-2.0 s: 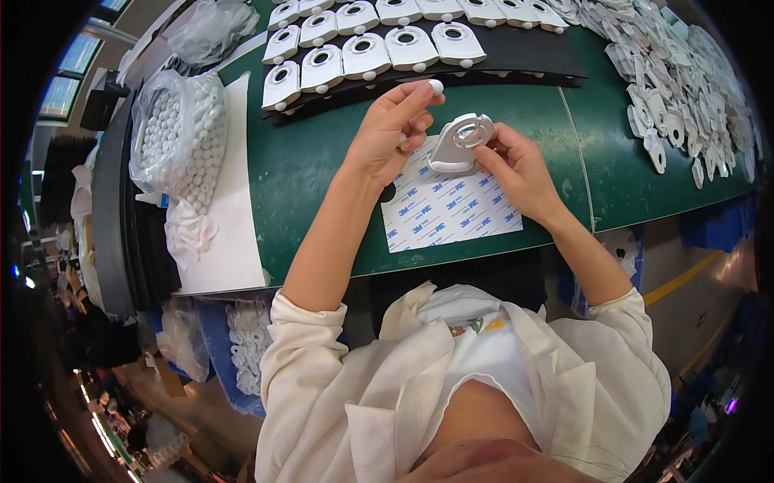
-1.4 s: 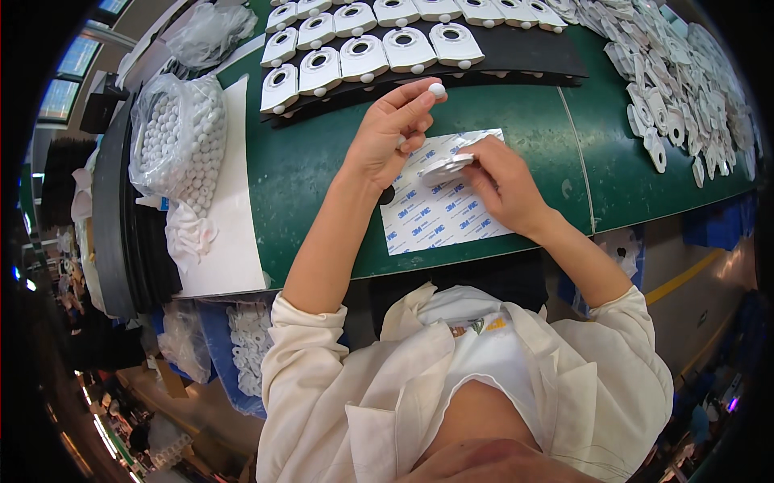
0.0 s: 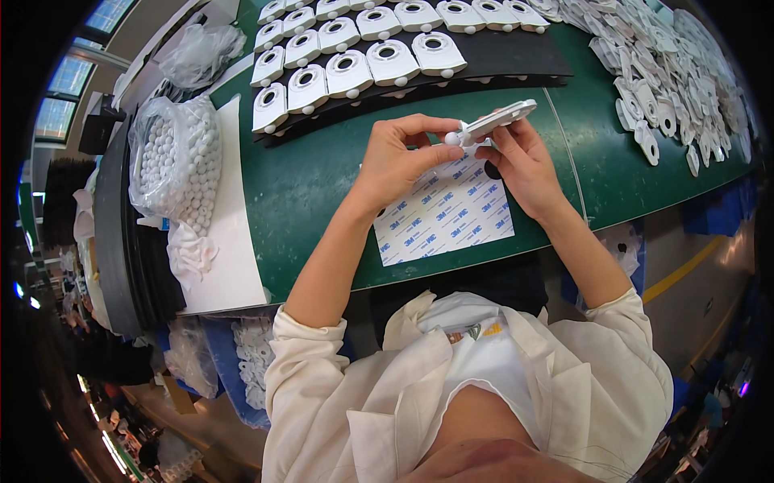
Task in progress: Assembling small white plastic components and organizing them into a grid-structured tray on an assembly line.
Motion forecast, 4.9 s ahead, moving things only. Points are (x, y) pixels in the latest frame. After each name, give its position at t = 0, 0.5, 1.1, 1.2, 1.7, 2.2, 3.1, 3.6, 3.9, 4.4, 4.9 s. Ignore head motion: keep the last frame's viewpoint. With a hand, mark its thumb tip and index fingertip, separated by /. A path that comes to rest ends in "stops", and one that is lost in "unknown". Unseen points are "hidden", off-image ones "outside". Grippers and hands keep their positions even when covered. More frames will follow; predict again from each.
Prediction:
white plastic housing with round hole: (496, 122) (490, 123) (497, 122) (497, 122) (491, 120) (479, 109) (478, 45) stops
white plastic housing with round hole: hidden hidden hidden hidden hidden hidden (601, 48) (581, 100) (565, 140) (504, 136) (438, 168)
small white plastic ball: (452, 139) (448, 140) (455, 147) (455, 146) (455, 147) (452, 147) (489, 65) stops
small white plastic ball: hidden hidden hidden hidden hidden hidden (413, 119) (399, 102) (408, 99) (409, 94) (407, 92)
left hand: (458, 158)/(456, 132) (457, 162)/(453, 134) (464, 165)/(448, 98) (464, 165)/(447, 94) (466, 163)/(440, 84) (467, 162)/(437, 86) (412, 114)/(421, 102) (383, 97)/(407, 95) (400, 98)/(407, 90) stops
right hand: (499, 128)/(485, 115) (495, 130)/(478, 125) (504, 129)/(487, 117) (504, 129)/(488, 118) (501, 129)/(483, 118) (487, 121)/(469, 108) (600, 51)/(610, 38) (592, 120)/(593, 105) (583, 155)/(586, 141) (522, 158)/(520, 140) (456, 175)/(451, 163)

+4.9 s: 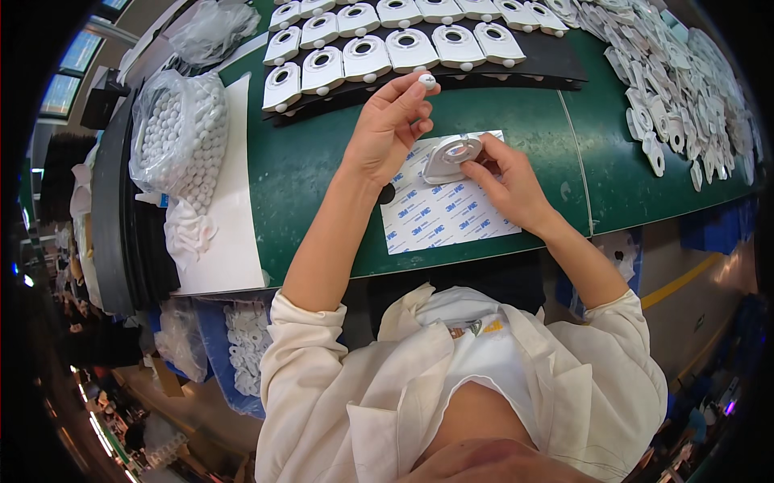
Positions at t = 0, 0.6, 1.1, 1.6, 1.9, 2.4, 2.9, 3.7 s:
white plastic housing with round hole: (451, 159) (446, 169) (520, 114) (509, 115) (504, 101) (540, 50) stops
white plastic housing with round hole: hidden hidden hidden hidden hidden hidden (641, 108) (598, 127)
small white plastic ball: (427, 81) (432, 83) (471, 122) (479, 141) (480, 139) (554, 71) stops
left hand: (419, 86)/(426, 76) (427, 91)/(430, 72) (470, 140)/(467, 115) (477, 156)/(472, 134) (481, 155)/(471, 113) (177, 94)/(164, 88) (174, 132)/(167, 136) (432, 86)/(437, 79)
right hand: (469, 168)/(464, 155) (469, 169)/(461, 159) (519, 128)/(506, 111) (511, 131)/(496, 117) (514, 115)/(507, 88) (549, 45)/(546, 35) (641, 108)/(649, 96) (598, 133)/(603, 128)

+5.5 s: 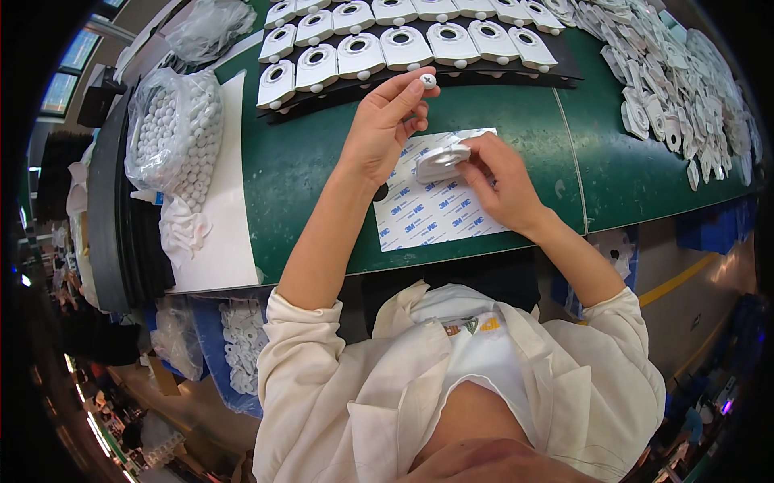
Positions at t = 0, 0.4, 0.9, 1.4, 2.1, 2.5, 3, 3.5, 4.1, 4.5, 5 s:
white plastic housing with round hole: (441, 163) (506, 116) (508, 109) (497, 112) (567, 59) (563, 56) stops
small white plastic ball: (427, 81) (442, 95) (463, 119) (465, 142) (580, 81) (577, 75) stops
crumpled white cloth: (184, 228) (184, 228) (184, 228) (184, 228) (184, 228) (184, 228) (184, 228) (184, 228) (173, 231) (350, 145) (393, 102)
left hand: (420, 82)/(431, 75) (442, 104)/(437, 87) (461, 139)/(461, 112) (473, 164)/(467, 138) (454, 114)/(454, 103) (456, 115)/(456, 107) (441, 108)/(444, 98) (202, 187)/(195, 175) (202, 223)/(198, 226) (324, 114)/(321, 108) (430, 150)/(441, 143)
right hand: (466, 166)/(461, 151) (500, 128)/(493, 110) (510, 120)/(496, 106) (503, 129)/(489, 108) (579, 54)/(572, 47) (576, 52)/(572, 48) (586, 40)/(573, 37) (598, 37)/(567, 25) (599, 48)/(584, 40) stops

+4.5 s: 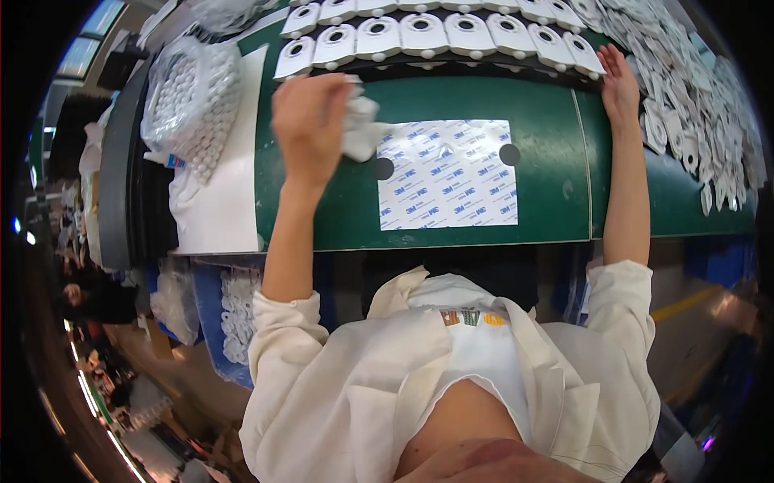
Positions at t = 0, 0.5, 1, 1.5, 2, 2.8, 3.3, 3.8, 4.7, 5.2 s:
crumpled white cloth: (359, 124) (410, 87) (226, 134) (399, 78) (403, 80) (193, 214) stops
black foam sheet: (121, 169) (121, 169) (121, 169) (121, 169) (121, 169) (121, 169) (120, 164) (64, 135) (463, 6) (442, 7)
left hand: (338, 93)/(336, 87) (441, 138)/(452, 132) (256, 158)/(265, 146) (418, 127)/(436, 123) (411, 131)/(428, 129) (142, 202)/(123, 200) (143, 202)/(126, 203) (70, 225)/(64, 223) (329, 50)/(316, 24) (259, 61)/(275, 53)

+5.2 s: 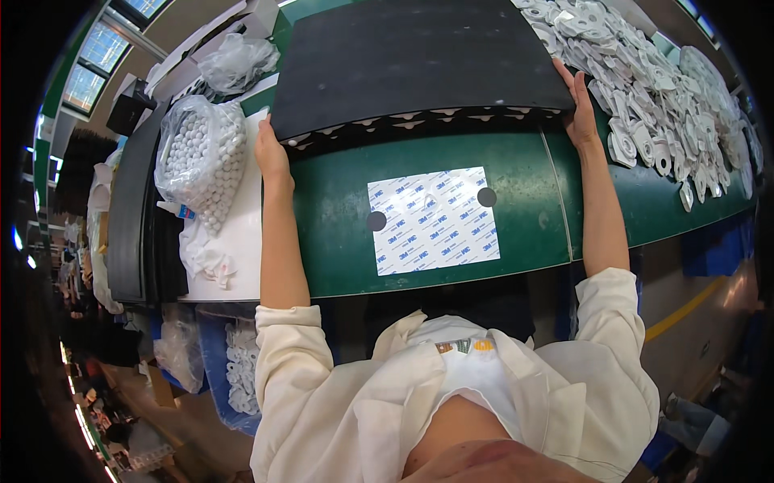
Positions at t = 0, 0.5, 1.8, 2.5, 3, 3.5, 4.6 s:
white plastic housing with round hole: hidden hidden hidden (642, 138) (555, 155) (452, 182) (439, 192)
white plastic housing with round hole: hidden hidden (616, 147) (612, 178) stops
small white plastic ball: hidden hidden hidden hidden (174, 142) (404, 145) (418, 126)
black foam sheet: (417, 66) (419, 65) (398, 66) stops
left hand: (262, 120)/(275, 113) (260, 123)/(276, 114) (199, 127)/(186, 122) (206, 121)/(198, 129) (166, 128)/(179, 114) (406, 110)/(416, 127) (415, 130)/(420, 117)
right hand: (586, 73)/(548, 61) (585, 73)/(555, 62) (622, 140)/(636, 139) (638, 133)/(667, 133) (568, 168)/(566, 146) (476, 186)/(470, 177) (456, 194)/(451, 185)

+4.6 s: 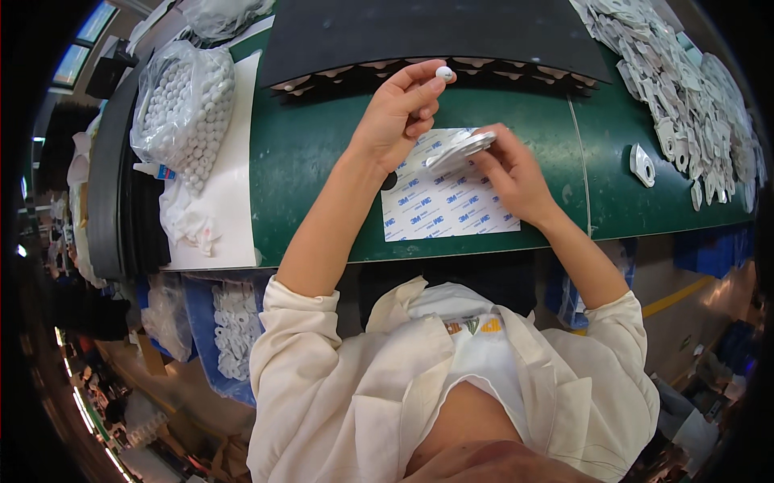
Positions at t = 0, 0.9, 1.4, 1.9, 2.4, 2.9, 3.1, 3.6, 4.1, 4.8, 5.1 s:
white plastic housing with round hole: (461, 152) (520, 114) (466, 48) (302, 18) (295, 19) stops
white plastic housing with round hole: (642, 165) (642, 165) (642, 165) (642, 165) (642, 165) (635, 168) (609, 173) (577, 143) (513, 143) (463, 149) (451, 161)
small white plastic ball: (445, 75) (474, 118) (436, 90) (300, 32) (292, 33) stops
small white plastic ball: hidden (435, 117) (418, 101) (421, 101) (415, 106) (421, 87) (424, 83) (442, 80) stops
left hand: (438, 79)/(443, 66) (476, 121)/(468, 119) (469, 108)/(446, 98) (432, 73)/(438, 77) (420, 86)/(429, 65) (419, 68)/(435, 78) (415, 62)/(438, 80) (439, 78)/(445, 77) (444, 82)/(451, 73) stops
right hand: (477, 156)/(472, 145) (521, 121)/(507, 105) (483, 62)/(473, 42) (305, 7)/(316, 10) (485, 14)/outside (633, 165)/(644, 158) (615, 166)/(627, 157) (574, 159)/(583, 141) (511, 150)/(518, 135) (477, 156)/(476, 145) (472, 161)/(468, 150)

